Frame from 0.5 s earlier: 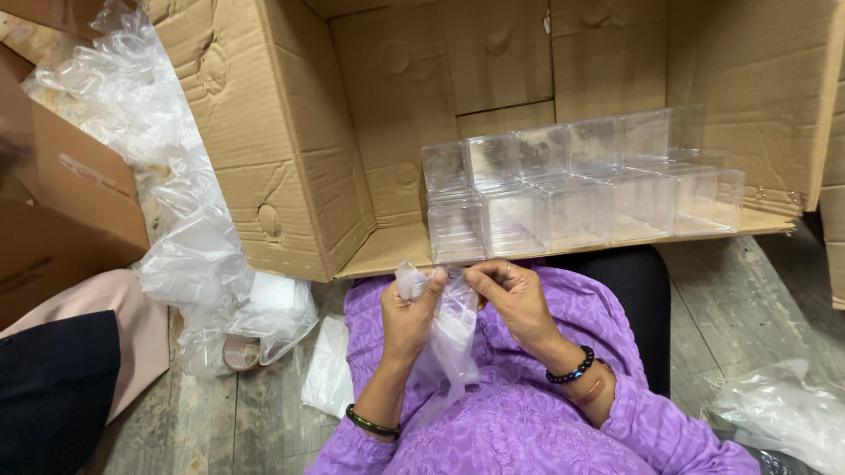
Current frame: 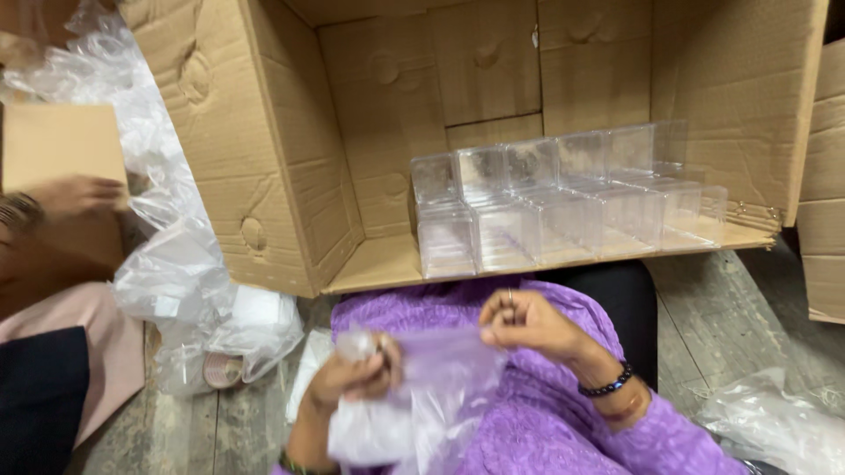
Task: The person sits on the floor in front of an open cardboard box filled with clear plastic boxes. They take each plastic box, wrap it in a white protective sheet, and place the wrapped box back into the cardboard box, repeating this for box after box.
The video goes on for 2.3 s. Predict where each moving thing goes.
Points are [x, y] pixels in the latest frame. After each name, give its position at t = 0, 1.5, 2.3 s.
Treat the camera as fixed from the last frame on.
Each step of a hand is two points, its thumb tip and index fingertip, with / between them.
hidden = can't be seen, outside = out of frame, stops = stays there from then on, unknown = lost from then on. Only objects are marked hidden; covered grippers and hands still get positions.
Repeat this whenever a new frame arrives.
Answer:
clear plastic bag with white sheets: [412, 402] [364, 383] [338, 376]
left hand: [378, 359]/[393, 371] [333, 363]/[337, 352] [286, 392]/[263, 375]
right hand: [486, 337]/[482, 326] [376, 331]/[364, 316] [316, 309]/[346, 289]

